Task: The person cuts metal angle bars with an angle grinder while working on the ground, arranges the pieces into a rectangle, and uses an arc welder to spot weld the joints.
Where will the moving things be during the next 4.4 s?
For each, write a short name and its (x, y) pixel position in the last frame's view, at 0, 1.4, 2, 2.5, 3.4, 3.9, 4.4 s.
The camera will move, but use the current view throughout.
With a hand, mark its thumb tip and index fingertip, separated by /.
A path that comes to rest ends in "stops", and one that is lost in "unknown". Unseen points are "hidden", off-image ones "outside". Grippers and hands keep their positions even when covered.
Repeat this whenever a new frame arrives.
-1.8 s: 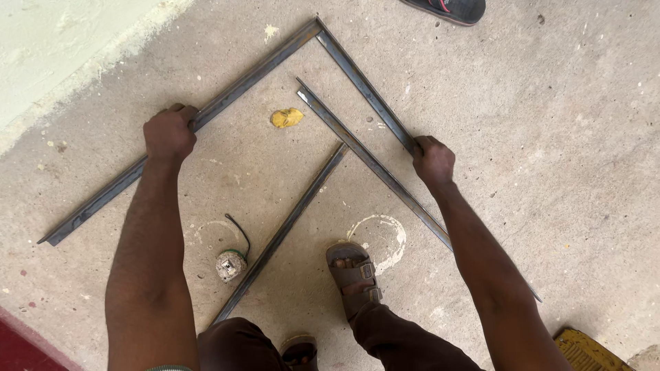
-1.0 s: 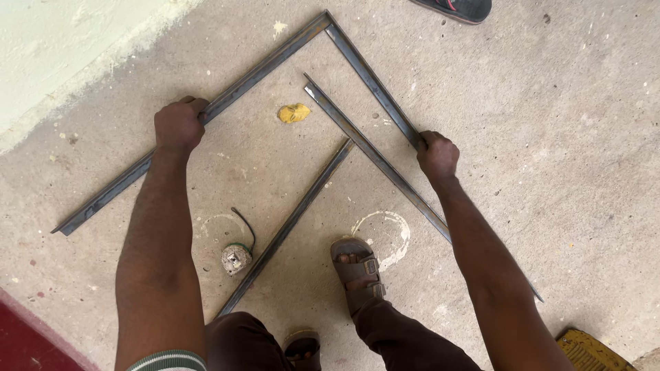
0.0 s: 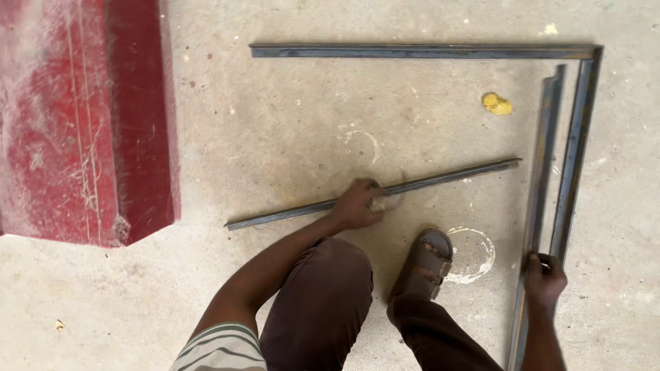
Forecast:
long steel angle bar: (565, 206) (565, 206) (565, 206) (565, 206) (565, 206) (565, 232) (554, 227)
long steel angle bar: (533, 232) (238, 240) (252, 233) (258, 220) (257, 174) (244, 169) (243, 172)
short steel angle bar: (373, 193) (367, 195) (405, 188) (395, 201) stops
small worn tape measure: (378, 202) (382, 227) stops
left hand: (381, 211)/(383, 189) (243, 294)/(238, 305) (242, 277)/(241, 276) (251, 267)/(249, 265) (336, 188)/(334, 178) (248, 137)/(230, 125) (251, 139)/(230, 122)
right hand: (533, 250)/(532, 249) (356, 203)/(344, 193) (410, 190)/(408, 186) (403, 201)/(399, 195) (485, 171)/(495, 156) (580, 218)/(580, 210) (556, 219)/(561, 216)

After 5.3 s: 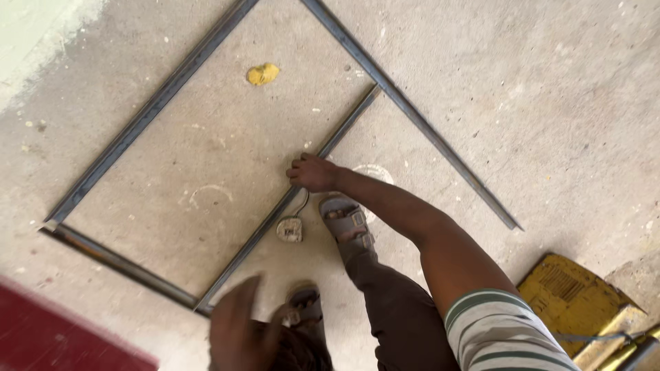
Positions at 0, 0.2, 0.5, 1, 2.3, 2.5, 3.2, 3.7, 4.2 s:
long steel angle bar: (410, 111) (410, 111) (410, 111) (410, 111) (410, 111) (415, 121) (472, 169) (516, 278) (501, 247)
long steel angle bar: (160, 285) (160, 285) (160, 285) (160, 285) (160, 285) (160, 285) (160, 285) (300, 363) outside
short steel angle bar: (288, 197) (310, 196) (399, 293) outside (437, 318) (427, 305) (441, 300) (442, 320) (432, 304)
left hand: (280, 306)/(255, 277) (313, 318)/(294, 294) outside outside (512, 223)/(531, 214) (501, 216)/(518, 217) (505, 205)/(511, 202) (416, 330)/(418, 329) (500, 224)/(508, 232)
right hand: (306, 186)/(297, 184) (312, 197)/(310, 195) (410, 296)/(406, 287) outside (428, 337)/(432, 335) (415, 324)/(421, 322) (406, 320)/(413, 320) (302, 359)/(294, 366) (362, 367)/(368, 368)

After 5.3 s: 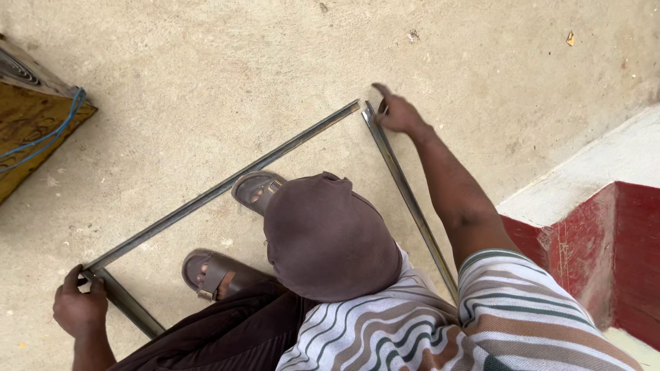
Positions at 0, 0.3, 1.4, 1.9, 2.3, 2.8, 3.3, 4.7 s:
long steel angle bar: (136, 312) (135, 310) (134, 322) (95, 313) stops
long steel angle bar: (412, 206) (409, 206) (411, 225) hidden hidden hidden hidden (375, 155)
short steel angle bar: (225, 187) (221, 189) (225, 188) (198, 206) stops
yellow arc welder: (33, 118) (33, 118) (33, 118) (33, 118) (33, 118) outside outside outside
blue and red welder wire: (46, 139) (46, 139) (46, 139) (46, 139) (46, 139) (46, 139) outside outside
left hand: (102, 276)/(83, 267) (100, 275)/(82, 268) (103, 274)/(86, 260) (26, 297)/(4, 297) outside outside outside outside
right hand: (373, 116)/(375, 80) (363, 125)/(353, 102) (366, 115)/(361, 100) (159, 72)/(123, 28) outside outside outside outside

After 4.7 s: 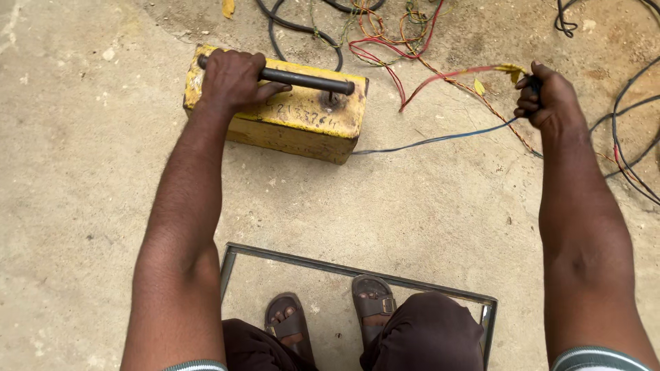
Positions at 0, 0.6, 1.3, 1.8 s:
yellow arc welder: (276, 101) (283, 91) (269, 78) (269, 78)
blue and red welder wire: (505, 115) (469, 110) stops
left hand: (288, 93)/(257, 79) (281, 102)/(259, 81) outside unknown
right hand: (536, 65)/(520, 84) (551, 114)/(545, 121) outside unknown

